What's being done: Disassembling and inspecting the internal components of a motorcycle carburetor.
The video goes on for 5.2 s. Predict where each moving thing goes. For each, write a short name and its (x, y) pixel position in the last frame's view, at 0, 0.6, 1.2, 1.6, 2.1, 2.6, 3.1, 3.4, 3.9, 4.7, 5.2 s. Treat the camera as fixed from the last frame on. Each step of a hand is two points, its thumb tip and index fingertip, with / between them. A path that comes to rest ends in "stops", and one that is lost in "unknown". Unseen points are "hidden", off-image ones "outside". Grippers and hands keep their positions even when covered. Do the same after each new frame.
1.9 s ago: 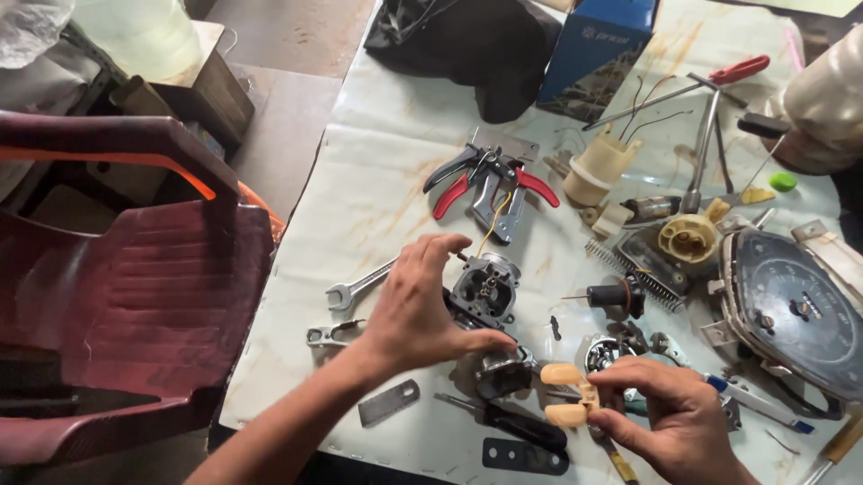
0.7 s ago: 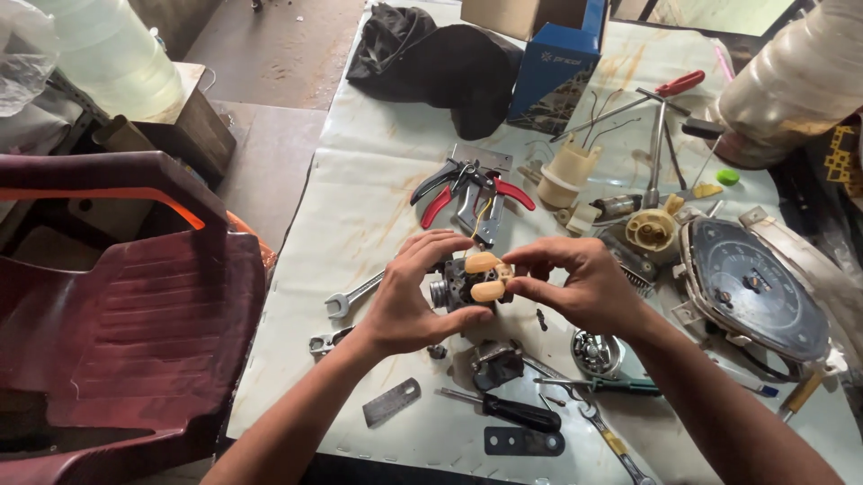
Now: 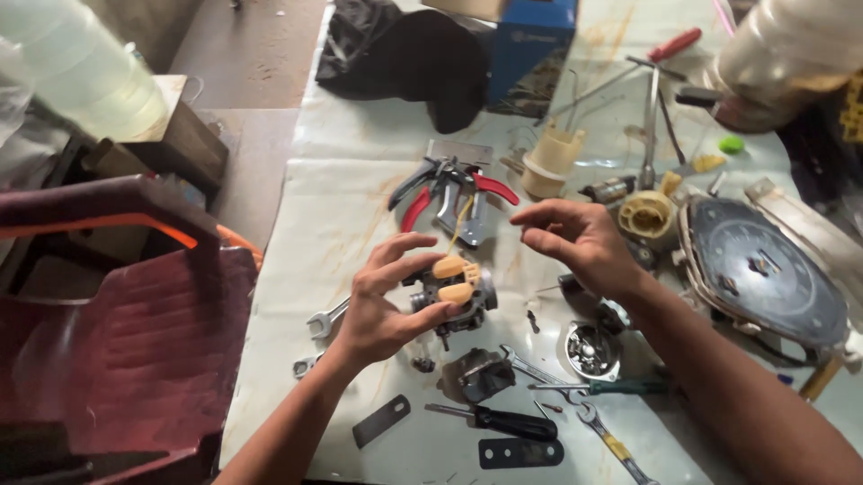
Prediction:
tan plastic twin carburetor float: (456, 279) (453, 277) (454, 282) (453, 282) (451, 280) (451, 280) (450, 281) (450, 280) (429, 267) (440, 277) (461, 309)
left hand: (454, 312)/(445, 259) (448, 309)/(441, 259) (448, 311)/(443, 260) (447, 311)/(443, 261) (446, 310)/(439, 259) (447, 308)/(440, 257) (446, 308)/(438, 259) (448, 309)/(438, 259) (432, 297)/(423, 247) (445, 298)/(418, 250) (455, 338)/(443, 281)
right hand: (528, 241)/(515, 224) (509, 259)/(501, 243) (506, 260)/(499, 246) (506, 259)/(499, 245) (503, 259)/(497, 245) (503, 259)/(497, 244) (503, 259)/(497, 244) (502, 260)/(495, 245) (486, 288)/(481, 264) (492, 275)/(493, 264) (489, 311)/(477, 293)

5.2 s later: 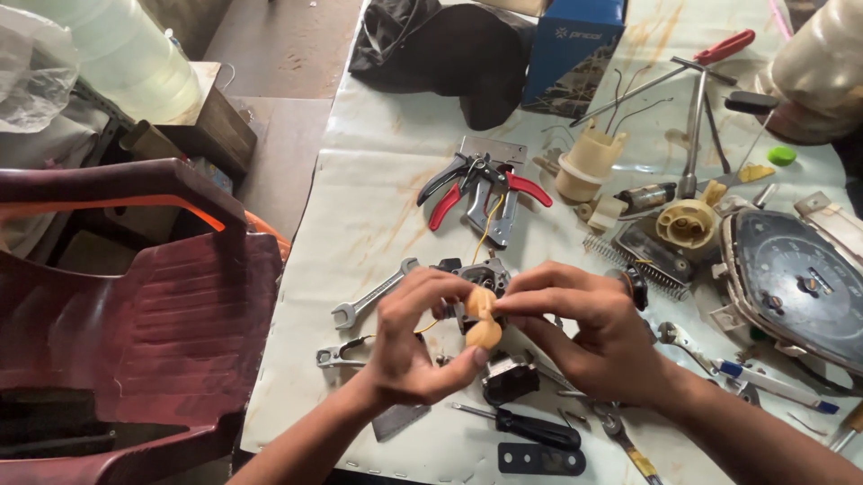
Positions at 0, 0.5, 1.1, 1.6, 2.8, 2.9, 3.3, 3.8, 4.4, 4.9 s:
tan plastic twin carburetor float: (483, 318) (493, 336) (500, 343) (488, 321) (477, 293) stops
left hand: (475, 348)/(466, 288) (476, 363)/(497, 335) (499, 380)/(488, 332) (490, 354)/(461, 302) (478, 322)/(464, 267) stops
right hand: (513, 322)/(502, 303) (512, 332)/(505, 307) (507, 332)/(521, 314) (520, 321)/(524, 305) (525, 260)/(527, 234) (524, 258)/(526, 233) (522, 255)/(523, 233) (513, 262)/(513, 241) stops

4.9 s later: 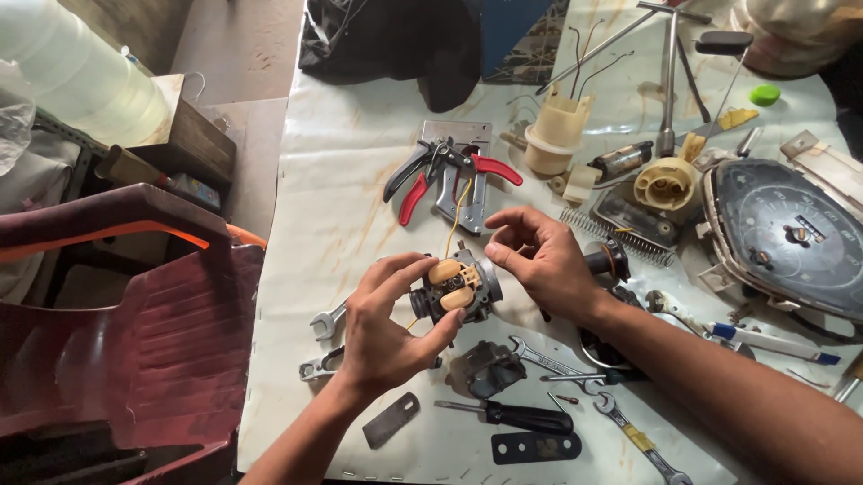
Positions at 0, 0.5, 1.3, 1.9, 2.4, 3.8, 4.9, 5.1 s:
left hand: (454, 315)/(434, 260) (455, 315)/(433, 261) (453, 317)/(434, 263) (454, 317)/(434, 263) (453, 318)/(435, 264) (439, 319)/(409, 259) (455, 332)/(422, 272) (446, 327)/(419, 266)
right hand: (490, 251)/(488, 229) (490, 251)/(487, 231) (496, 283)/(470, 275) (496, 283)/(472, 273) (494, 284)/(478, 258) (480, 281)/(477, 265) (484, 284)/(476, 259) (488, 275)/(476, 261)

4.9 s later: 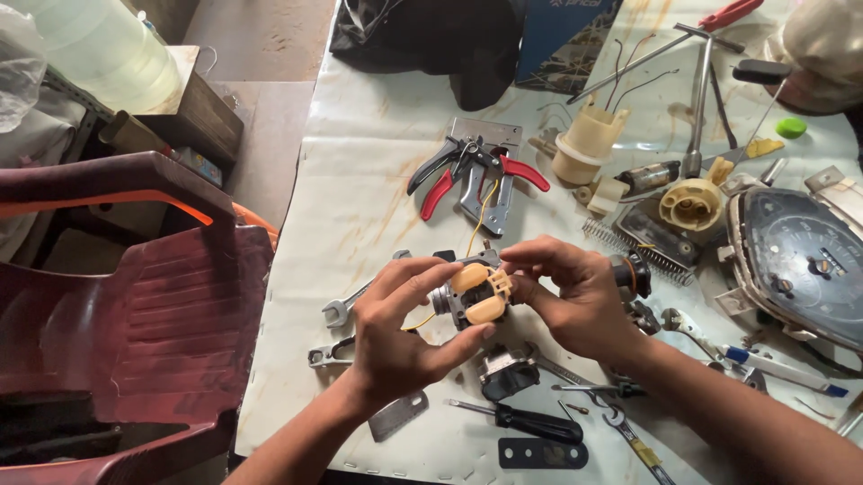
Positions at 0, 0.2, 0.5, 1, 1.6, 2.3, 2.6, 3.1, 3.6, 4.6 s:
tan plastic twin carburetor float: (481, 292) (475, 289) (477, 298) (485, 309) (485, 313) (487, 318) (488, 321) (488, 317) (487, 315) (482, 312)
left hand: (485, 328)/(459, 266) (476, 323)/(455, 260) (475, 329)/(455, 265) (482, 343)/(464, 273) (483, 344)/(462, 279) (484, 347)/(466, 281) (486, 350)/(468, 284) (486, 347)/(468, 281) stops
right hand: (510, 285)/(505, 259) (516, 276)/(505, 261) (511, 291)/(503, 277) (519, 304)/(515, 284) (519, 304)/(516, 286) (522, 307)/(518, 294) (520, 311)/(520, 293) (520, 309)/(514, 292) (523, 307)/(522, 288) (517, 301)/(517, 284)

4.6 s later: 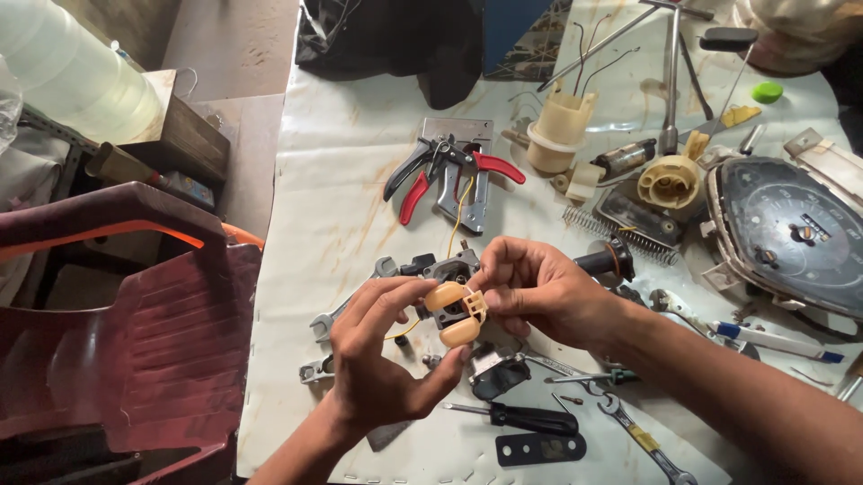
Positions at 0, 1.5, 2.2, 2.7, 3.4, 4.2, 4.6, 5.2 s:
tan plastic twin carburetor float: (457, 313) (444, 343) (465, 337) (474, 345) (474, 349) (469, 348) (470, 373) hidden
left hand: (458, 345)/(431, 283) (438, 343)/(432, 338) (471, 360)/(452, 339) (483, 362)/(445, 349) (485, 372)/(434, 353) (486, 372)/(448, 334) (471, 371)/(486, 338) (467, 430)/(528, 414)
right hand: (493, 297)/(493, 280) (524, 344)/(520, 332) (495, 350)/(486, 333) (492, 347)/(494, 330) (495, 350)/(511, 340) (509, 331)/(519, 306) (508, 349)/(482, 282) (557, 447)/(439, 328)

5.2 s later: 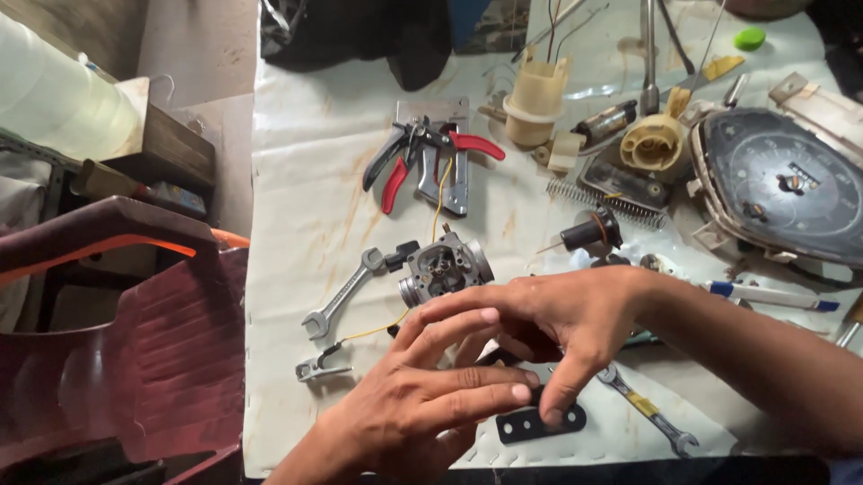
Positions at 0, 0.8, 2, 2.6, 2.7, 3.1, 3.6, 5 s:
tan plastic twin carburetor float: hidden hidden (451, 293) (427, 270) (427, 268) (428, 264) (425, 265) (428, 280)
left hand: (464, 413)/(518, 392) (492, 452)/(540, 440) (452, 328)/(418, 266) (428, 300)/(386, 249) (427, 298)/(385, 247) (428, 293)/(389, 249) (425, 294)/(386, 253) (429, 308)/(388, 267)
right hand: (550, 423)/(426, 314) (545, 424)/(466, 388) (467, 329)/(448, 251) (508, 265)/(523, 159) (510, 268)/(525, 163) (602, 281)/(664, 167) (698, 402)/(725, 380) unknown

